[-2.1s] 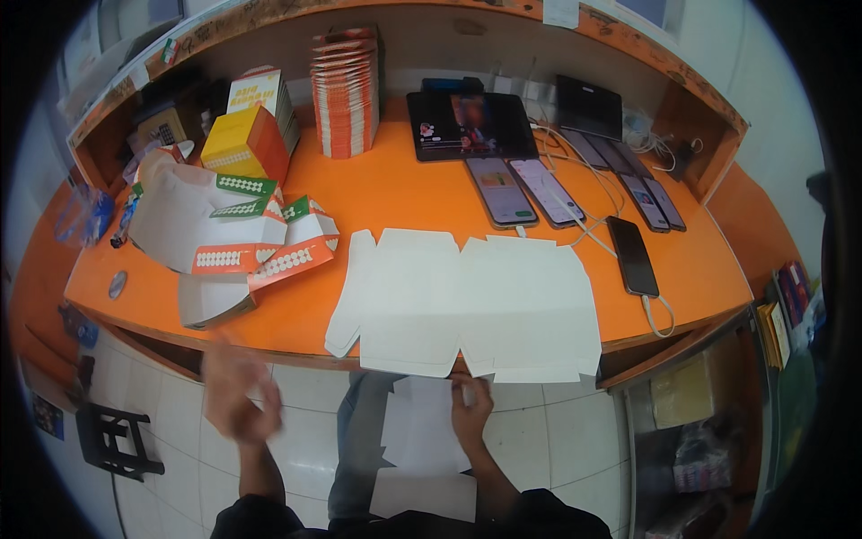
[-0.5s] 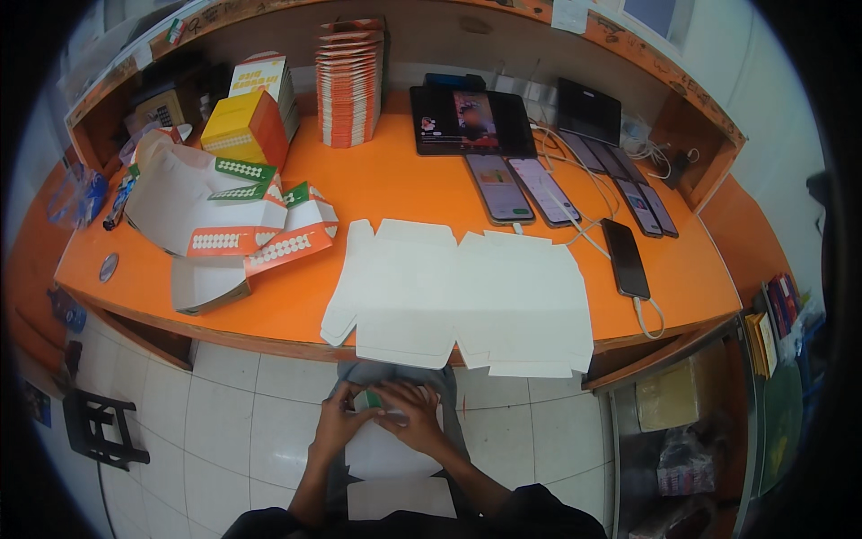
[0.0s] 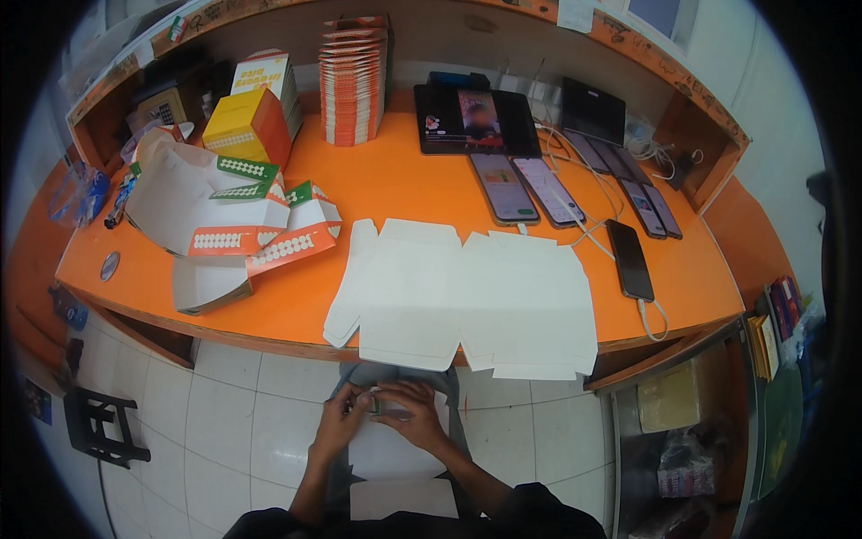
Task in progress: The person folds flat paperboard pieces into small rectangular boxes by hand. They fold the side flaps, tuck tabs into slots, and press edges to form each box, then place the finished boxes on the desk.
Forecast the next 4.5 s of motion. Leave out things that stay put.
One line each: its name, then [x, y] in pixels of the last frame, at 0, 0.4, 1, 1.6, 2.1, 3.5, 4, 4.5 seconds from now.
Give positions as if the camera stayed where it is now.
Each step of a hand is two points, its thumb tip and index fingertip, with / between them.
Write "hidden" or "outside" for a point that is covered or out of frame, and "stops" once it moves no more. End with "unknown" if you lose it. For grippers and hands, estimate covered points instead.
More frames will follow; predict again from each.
white paperboard box blank with orange, green and yellow print: [397, 438] [399, 438] [400, 440] [402, 439] [401, 438] [409, 459] [411, 457] [391, 450]
left hand: [370, 401]/[363, 397] [377, 409]/[376, 402] [366, 405]/[368, 396] [365, 409]/[361, 387] [378, 420]/[370, 415] [386, 431]/[382, 425] [371, 404]/[361, 400] [344, 392]/[330, 390]
right hand: [374, 420]/[375, 394] [384, 416]/[384, 395] [387, 410]/[382, 397] [389, 418]/[395, 407] [410, 412]/[419, 406] [394, 426]/[395, 420] [393, 414]/[387, 404] [426, 400]/[422, 386]

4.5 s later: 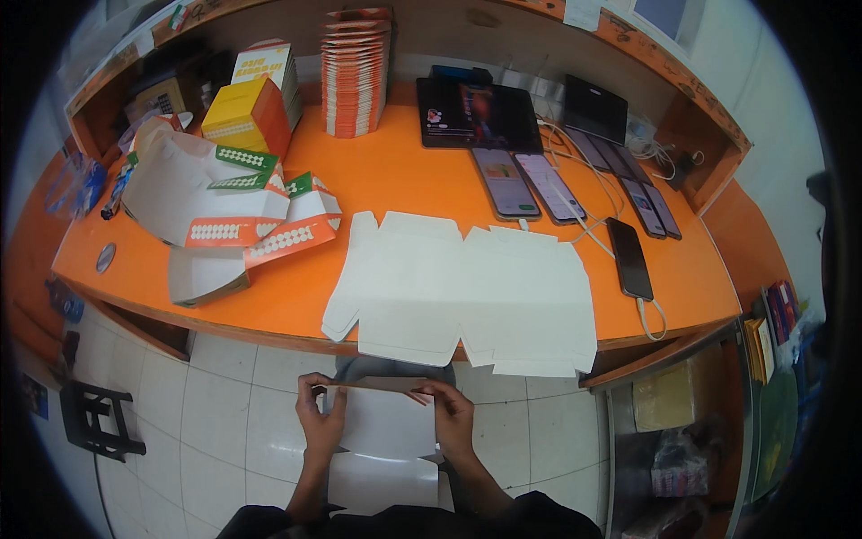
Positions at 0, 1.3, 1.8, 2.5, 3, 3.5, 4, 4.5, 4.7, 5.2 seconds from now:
left hand: [341, 385]/[327, 384] [376, 412]/[372, 408] [383, 421]/[378, 417] [379, 419]/[374, 408] [381, 415]/[378, 409] [383, 413]/[378, 410] [379, 405]/[377, 404] [387, 413]/[392, 397] [407, 425]/[403, 392] [419, 408]/[410, 381]
right hand: [423, 394]/[420, 380] [398, 411]/[403, 411] [392, 418]/[390, 415] [390, 412]/[389, 411] [393, 414]/[390, 412] [395, 407]/[390, 406] [397, 406]/[395, 401] [396, 400]/[397, 378] [402, 399]/[406, 379] [406, 425]/[412, 407]

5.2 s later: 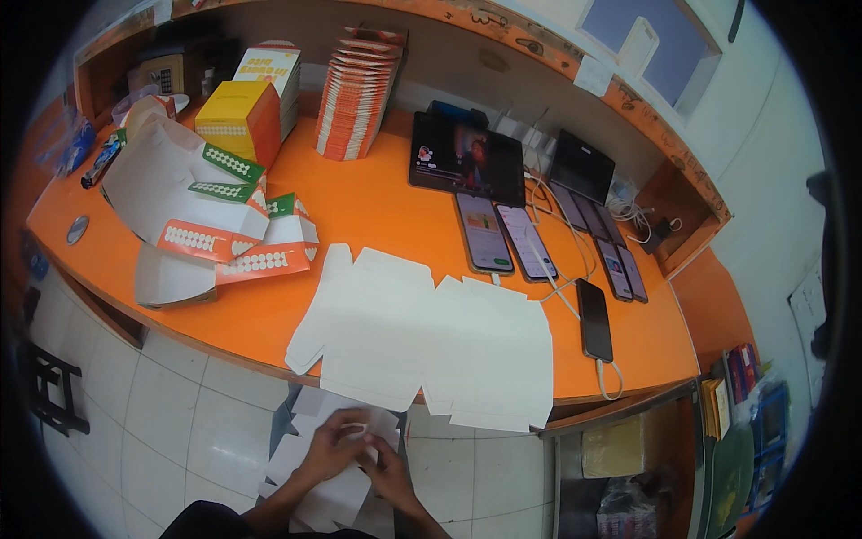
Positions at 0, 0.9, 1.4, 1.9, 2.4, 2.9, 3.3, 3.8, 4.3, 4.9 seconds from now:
white paperboard box blank with orange, green and yellow print: [330, 469] [342, 465] [331, 463] [338, 461] [334, 468] [326, 461] [330, 467] [341, 446] [341, 443] [323, 439]
left hand: [370, 441]/[363, 413] [372, 467]/[369, 439] [360, 454]/[360, 429] [358, 447]/[358, 428] [352, 448]/[346, 435] [349, 447]/[344, 436] [345, 451]/[345, 430] [382, 504]/[385, 449] [366, 481]/[370, 459] [362, 459]/[361, 457]
right hand: [355, 455]/[362, 437] [382, 436]/[374, 435] [373, 442]/[377, 438] [369, 441]/[368, 431] [361, 447]/[357, 439] [361, 449]/[355, 443] [355, 456]/[357, 433] [377, 455]/[392, 430] [384, 456]/[385, 455] [370, 455]/[368, 452]

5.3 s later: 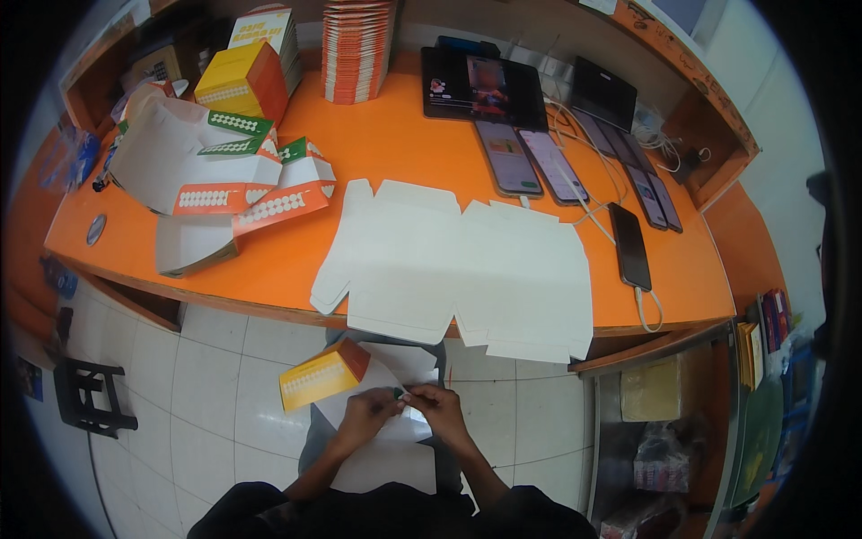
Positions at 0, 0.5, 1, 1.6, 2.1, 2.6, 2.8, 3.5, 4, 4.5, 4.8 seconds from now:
white paperboard box blank with orange, green and yellow print: [358, 391] [357, 389] [352, 382] [363, 384] [374, 388] [383, 386] [381, 382] [377, 380] [381, 382] [408, 381] [415, 385]
left hand: [399, 406]/[398, 399] [396, 411]/[393, 405] [391, 406]/[392, 401] [400, 413]/[393, 389] [407, 418]/[401, 393] [416, 414]/[412, 391] [402, 402]/[399, 385] [346, 393]/[334, 386] [345, 397]/[334, 397] [353, 406]/[346, 404] [360, 409]/[357, 401]
right hand: [405, 396]/[405, 391] [407, 415]/[402, 410] [398, 409]/[405, 403] [546, 284]/[542, 257] [496, 91]/[493, 64] [440, 470]/[428, 457] [391, 412]/[390, 398] [351, 427]/[351, 392] [359, 413]/[359, 408] [363, 409]/[365, 414] [366, 412]/[364, 412]

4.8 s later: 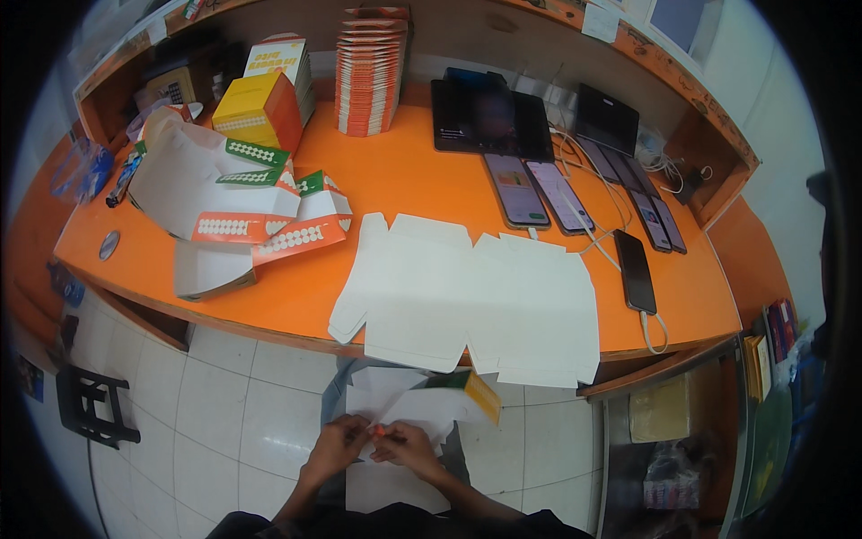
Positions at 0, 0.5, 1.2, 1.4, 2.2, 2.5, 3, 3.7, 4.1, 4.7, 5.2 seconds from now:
white paperboard box blank with orange, green and yellow print: [426, 411] [422, 417] [422, 415] [423, 416] [410, 432] [392, 417] [395, 409] [403, 416] [401, 415] [397, 421] [395, 422]
left hand: [371, 434]/[368, 427] [366, 442]/[364, 440] [370, 446]/[366, 442] [375, 446]/[365, 440] [359, 419]/[354, 419] [343, 418]/[343, 406] [350, 425]/[356, 391] [375, 424]/[377, 412] [386, 438]/[377, 416] [378, 449]/[373, 420] [374, 447]/[364, 421]
right hand: [376, 437]/[375, 438] [374, 441]/[371, 438] [375, 439]/[373, 435] [375, 439]/[371, 435] [500, 143]/[489, 128] [507, 113]/[500, 78] [488, 460]/[480, 452] [415, 436]/[424, 425] [409, 448]/[415, 418] [405, 453]/[403, 425] [442, 458]/[435, 444]

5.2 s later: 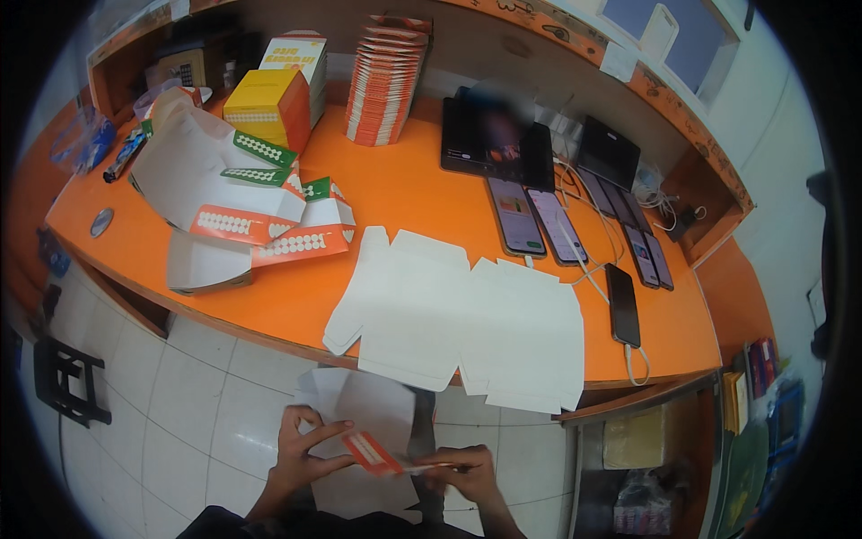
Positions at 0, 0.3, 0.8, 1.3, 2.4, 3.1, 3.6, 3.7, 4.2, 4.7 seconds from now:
white paperboard box blank with orange, green and yellow print: [377, 434] [381, 445] [348, 452] [406, 462] [398, 462] [386, 457] [386, 456] [385, 456] [387, 463] [388, 468]
left hand: [354, 456]/[346, 430] [363, 476]/[349, 458] [361, 474]/[356, 446] [370, 470]/[356, 416] [351, 455]/[364, 439] [341, 424]/[340, 413] [343, 426]/[338, 413] [342, 424]/[337, 411] [355, 439]/[353, 423] [355, 448]/[356, 427]
right hand: [422, 472]/[416, 458] [427, 489]/[418, 476] [389, 471]/[385, 442] [438, 448]/[436, 459] [355, 461]/[362, 449] [348, 455]/[350, 438] [344, 452]/[352, 429] [345, 453]/[350, 432] [359, 445]/[364, 435] [364, 446]/[366, 437]

